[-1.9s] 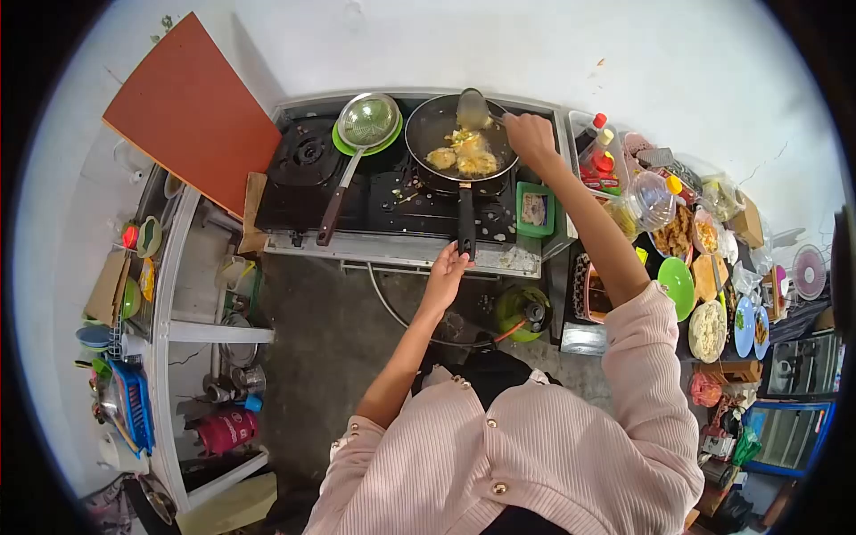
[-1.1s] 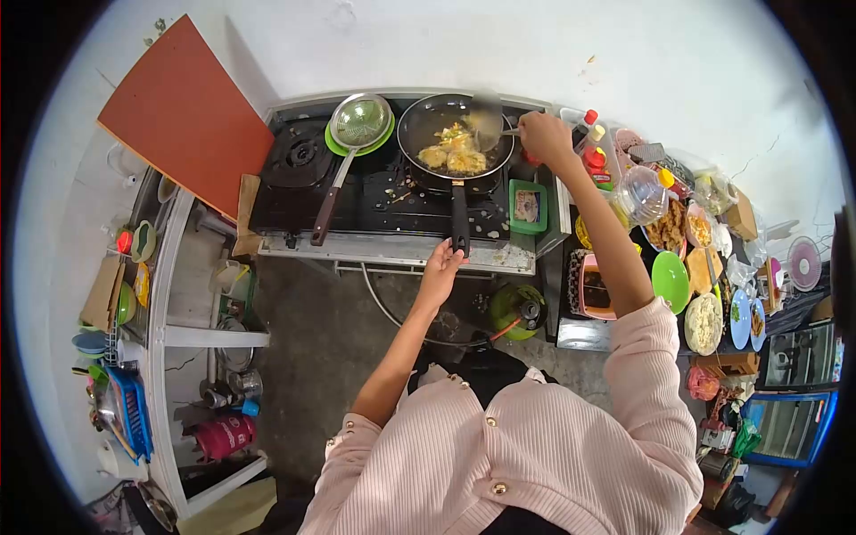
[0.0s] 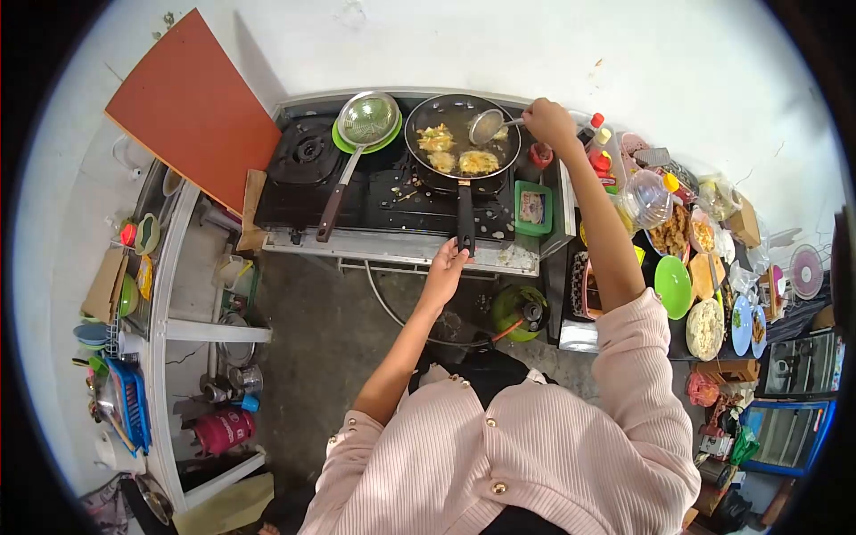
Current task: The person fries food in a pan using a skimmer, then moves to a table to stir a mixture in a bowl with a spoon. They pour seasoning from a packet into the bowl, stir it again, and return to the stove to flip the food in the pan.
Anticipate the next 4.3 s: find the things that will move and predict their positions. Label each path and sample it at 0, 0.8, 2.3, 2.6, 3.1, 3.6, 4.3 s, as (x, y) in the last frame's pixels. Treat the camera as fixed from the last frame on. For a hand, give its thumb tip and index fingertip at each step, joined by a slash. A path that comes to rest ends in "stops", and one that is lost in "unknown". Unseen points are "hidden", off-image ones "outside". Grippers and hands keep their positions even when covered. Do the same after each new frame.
small metal mesh skimmer: (492, 126) (468, 134) (474, 134) (475, 113) (470, 132) (466, 131) (452, 125)
right hand: (527, 115)/(528, 116) (511, 129)/(511, 128) (520, 125)/(517, 125) (513, 122)/(510, 119) (520, 126)/(517, 126) (526, 126)/(518, 128) (495, 126)/(496, 126)

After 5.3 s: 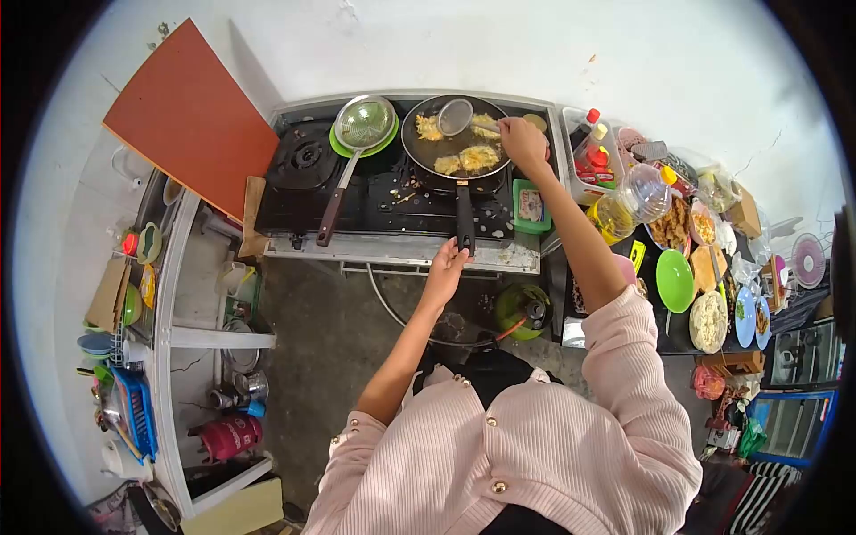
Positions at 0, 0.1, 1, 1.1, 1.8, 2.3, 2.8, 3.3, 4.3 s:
small metal mesh skimmer: (464, 120) (467, 119) (487, 142) (495, 150) (468, 116) (500, 119) (509, 99) (516, 132) (627, 292)
left hand: (467, 249)/(467, 239) (467, 248)/(466, 239) (465, 249)/(464, 238) (464, 249)/(464, 239) (465, 249)/(463, 238) (464, 249)/(464, 239) (465, 250)/(464, 241) (461, 264)/(457, 252) (503, 359)/(510, 353)
right hand: (501, 124)/(503, 124) (504, 123)/(506, 124) (531, 152)/(534, 157) (539, 156)/(540, 161) (504, 122)/(506, 122) (536, 142)/(536, 139) (558, 138)/(556, 136) (561, 198)/(549, 194) (617, 355)/(613, 345)

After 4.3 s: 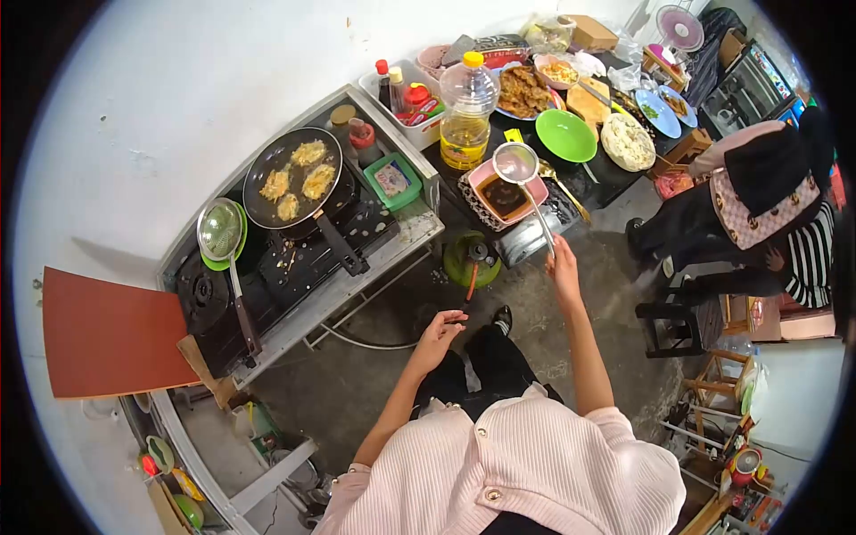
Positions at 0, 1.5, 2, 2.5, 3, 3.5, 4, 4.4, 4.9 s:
metal mixing spoon: hidden (682, 159) (651, 141) (655, 117) (632, 112) (648, 121) (648, 136) (647, 102) (637, 124)
left hand: (458, 326)/(462, 315) (643, 277)/(641, 266) (627, 161)/(609, 150) (628, 156)/(606, 145) (627, 154)/(606, 146) (626, 154)/(609, 148) (626, 154)/(609, 142) (625, 157)/(605, 152) (634, 159)/(612, 154)
right hand: (557, 241)/(547, 235) (659, 261)/(660, 251) (656, 149)/(660, 158) (664, 130)/(664, 129) (638, 113)/(632, 116) (660, 123)/(649, 121) (661, 140)/(647, 135) (659, 102)/(656, 103) (637, 123)/(631, 121)

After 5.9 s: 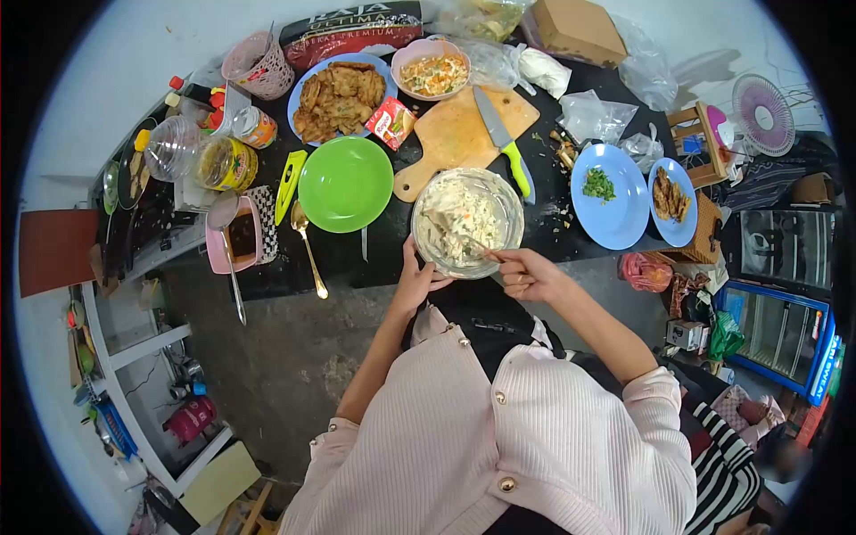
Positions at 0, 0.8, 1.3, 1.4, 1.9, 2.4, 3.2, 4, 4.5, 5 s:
metal mixing spoon: (471, 241) (474, 246) (479, 182) (482, 184) (511, 243) (497, 253) (495, 206) (502, 227) (510, 232) (501, 205)
right hand: (498, 253)/(484, 252) (497, 255)/(489, 241) (507, 191)/(496, 182) (508, 192)/(498, 183) (521, 243)/(517, 246) (527, 249)/(514, 260) (532, 235)/(508, 207) (539, 251)/(521, 228) (539, 258)/(536, 248) (527, 222)/(521, 208)

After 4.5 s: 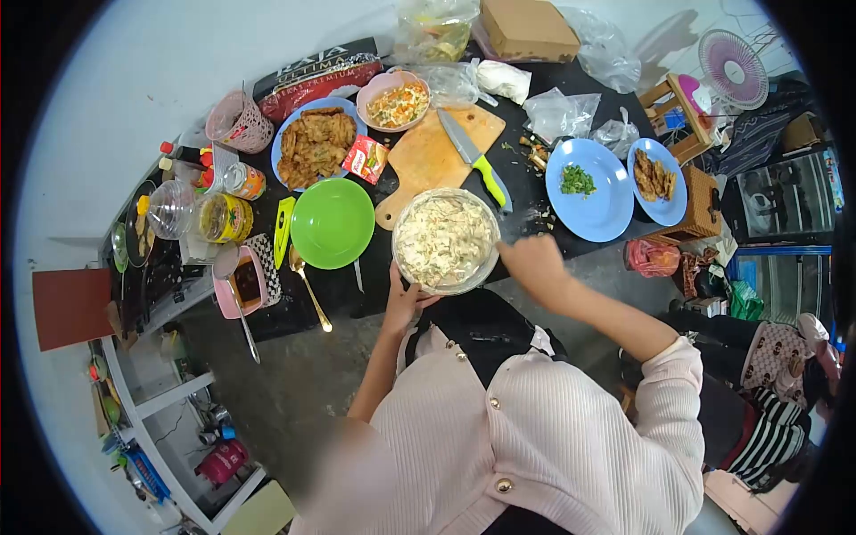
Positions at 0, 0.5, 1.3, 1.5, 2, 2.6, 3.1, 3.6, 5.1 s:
metal mixing spoon: (488, 243) (477, 219) (523, 220) stops
green and red seasoning packet: hidden hidden hidden hidden hidden (190, 133) (441, 243) (480, 228) (475, 213)
left hand: (421, 282)/(399, 255) (419, 282)/(391, 262) (311, 265)/(298, 245) (269, 249)/(257, 230) (234, 241)/(224, 224) (239, 247)/(251, 241) (423, 232)/(414, 188) (455, 228)/(450, 215) (453, 216)/(449, 211)
right hand: (517, 264)/(514, 255) (504, 231)/(496, 219) (362, 239)/(358, 226) (266, 210)/(263, 200) (204, 185)/(205, 175) (197, 132)/(202, 128) (471, 255)/(469, 243) (492, 230)/(487, 218) (493, 218)/(487, 206)

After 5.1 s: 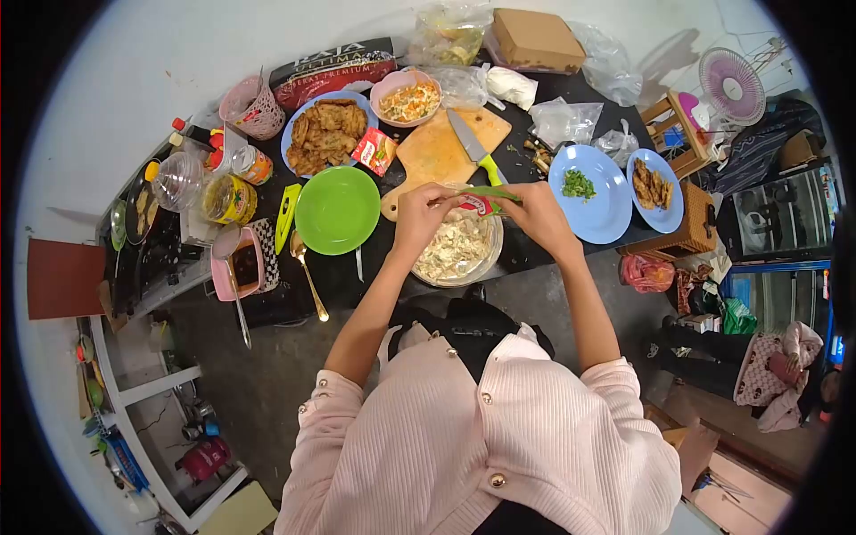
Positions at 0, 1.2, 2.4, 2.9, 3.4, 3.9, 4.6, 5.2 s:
green and red seasoning packet: (483, 199) (452, 191) (447, 203) (453, 222) (428, 228) (243, 130) (214, 138) (196, 144)
left hand: (462, 202)/(457, 198) (437, 198)/(430, 193) (425, 217)/(421, 211) (434, 230)/(429, 224) (407, 230)/(415, 221) (294, 251)/(294, 247) (220, 247)/(220, 243) (229, 234)/(237, 228)
right hand: (501, 204)/(495, 193) (477, 191)/(470, 182) (461, 206)/(464, 196) (465, 226)/(464, 219) (438, 235)/(438, 224) (256, 132)/(267, 126) (207, 157)/(214, 153) (220, 148)/(217, 134)

